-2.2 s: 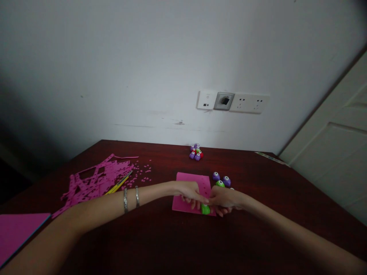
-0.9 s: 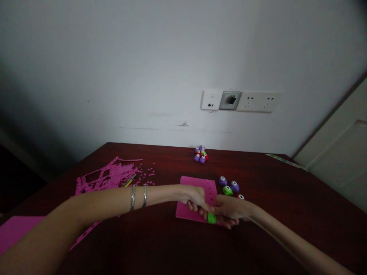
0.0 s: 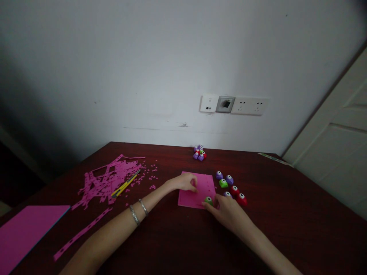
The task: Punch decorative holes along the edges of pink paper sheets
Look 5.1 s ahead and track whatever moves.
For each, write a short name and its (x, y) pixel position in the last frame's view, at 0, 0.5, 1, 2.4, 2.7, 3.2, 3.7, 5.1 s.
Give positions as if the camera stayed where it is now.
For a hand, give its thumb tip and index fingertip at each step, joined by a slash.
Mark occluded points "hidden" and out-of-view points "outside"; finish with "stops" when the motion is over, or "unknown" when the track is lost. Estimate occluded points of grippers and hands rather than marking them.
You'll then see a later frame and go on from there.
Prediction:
green craft punch: (209, 202) (208, 203) (217, 205) (237, 208) stops
purple craft punch: (196, 156) (196, 156) (196, 156) (196, 156) (196, 156) (196, 156) (196, 156) (180, 154)
left hand: (198, 193)/(196, 188) (198, 193)/(196, 187) (199, 193)/(196, 187) (198, 194)/(196, 187) (198, 193)/(196, 187) (196, 172)/(194, 172) (197, 158)/(192, 157) (181, 158)/(180, 157)
right hand: (205, 201)/(215, 209) (207, 205)/(212, 211) (216, 208)/(221, 216) (246, 179)/(255, 193) (240, 178)/(243, 186) (240, 179)/(242, 186) (240, 179)/(242, 186) (241, 176)/(243, 183)

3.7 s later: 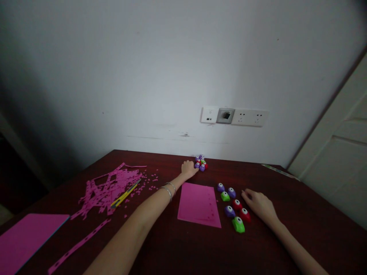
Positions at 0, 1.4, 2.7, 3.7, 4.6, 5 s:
purple craft punch: (197, 166) (181, 165) (198, 176) (204, 200) (202, 209) (202, 209)
left hand: (198, 169)/(194, 167) (182, 168)/(181, 167) (188, 188)/(199, 179) (187, 192)/(186, 181) (186, 195)/(186, 184) (186, 196)/(186, 184)
right hand: (243, 193)/(246, 200) (244, 189)/(246, 197) (197, 180)/(197, 174) (203, 205)/(200, 199) (203, 216)/(198, 208) (203, 216)/(198, 208)

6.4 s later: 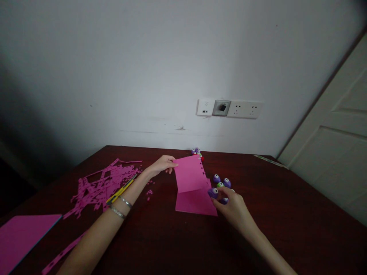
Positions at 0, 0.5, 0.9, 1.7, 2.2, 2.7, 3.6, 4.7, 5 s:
purple craft punch: (214, 193) (213, 193) (214, 194) (215, 195) (215, 197) (217, 196) (215, 196) (207, 203) (207, 204)
pink paper sheet with punched edge: (191, 174) (192, 175) (192, 178) (193, 178) (194, 179) (193, 179) (195, 182) (195, 191) (196, 192)
left hand: (179, 165)/(177, 166) (181, 167)/(178, 168) (182, 168)/(179, 169) (183, 169)/(180, 170) (184, 170)/(180, 171) (182, 169)/(180, 171) (184, 172)/(181, 173) (186, 179)/(184, 175) (196, 203)/(196, 178)
right hand: (214, 197)/(213, 194) (212, 197)/(214, 196) (213, 198)/(217, 201) (213, 198)/(219, 203) (213, 198)/(220, 203) (214, 197)/(220, 203) (213, 199)/(219, 204) (206, 209)/(211, 210) (208, 211)/(211, 211)

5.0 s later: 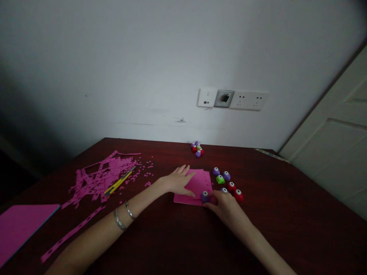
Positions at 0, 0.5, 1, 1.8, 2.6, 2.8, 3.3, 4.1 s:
right hand: (207, 203)/(210, 203) (207, 204)/(210, 206) (207, 198)/(210, 201) (201, 194)/(213, 202) (202, 195)/(211, 202) (201, 196)/(211, 202) (200, 196)/(210, 201) (202, 194)/(210, 201)

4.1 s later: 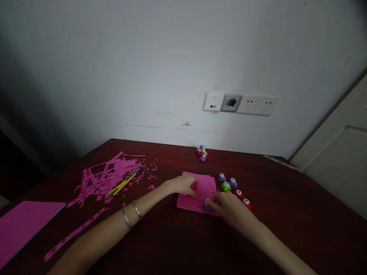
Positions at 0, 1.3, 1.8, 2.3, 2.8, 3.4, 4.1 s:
purple craft punch: (208, 205) (250, 188) (248, 192) stops
purple craft punch: (203, 158) (203, 158) (203, 158) (203, 158) (203, 158) (201, 157) (193, 165)
left hand: (198, 200)/(197, 190) (198, 200)/(197, 190) (199, 200)/(197, 190) (200, 190)/(196, 190) (204, 160)/(200, 160) (203, 160)/(200, 160) (194, 169)/(192, 170)
right hand: (207, 200)/(216, 209) (244, 190)/(254, 201) (246, 195)/(255, 204) (254, 184)/(261, 198) (253, 186)/(257, 197) (253, 187)/(257, 197) (232, 192)/(226, 193)

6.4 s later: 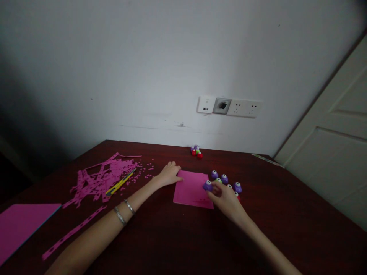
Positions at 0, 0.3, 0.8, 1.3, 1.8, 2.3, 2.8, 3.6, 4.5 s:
purple craft punch: (208, 186) (203, 194) (204, 196) (203, 196) (210, 191) (209, 192) (212, 192) (214, 190) (217, 188)
pink paper sheet with punched edge: (192, 188) (191, 188) (191, 186) (191, 185) (192, 175) (193, 172) stops
left hand: (184, 180)/(181, 171) (185, 183)/(182, 172) (185, 183)/(182, 172) (184, 178)/(182, 173) (183, 166)/(180, 168) stops
right hand: (208, 192)/(205, 187) (204, 202)/(201, 196) (206, 202)/(201, 197) (205, 203)/(200, 196) (211, 196)/(208, 192) (208, 196)/(208, 193) (209, 194)/(212, 193) (211, 193)/(214, 194) (215, 191)/(219, 194)

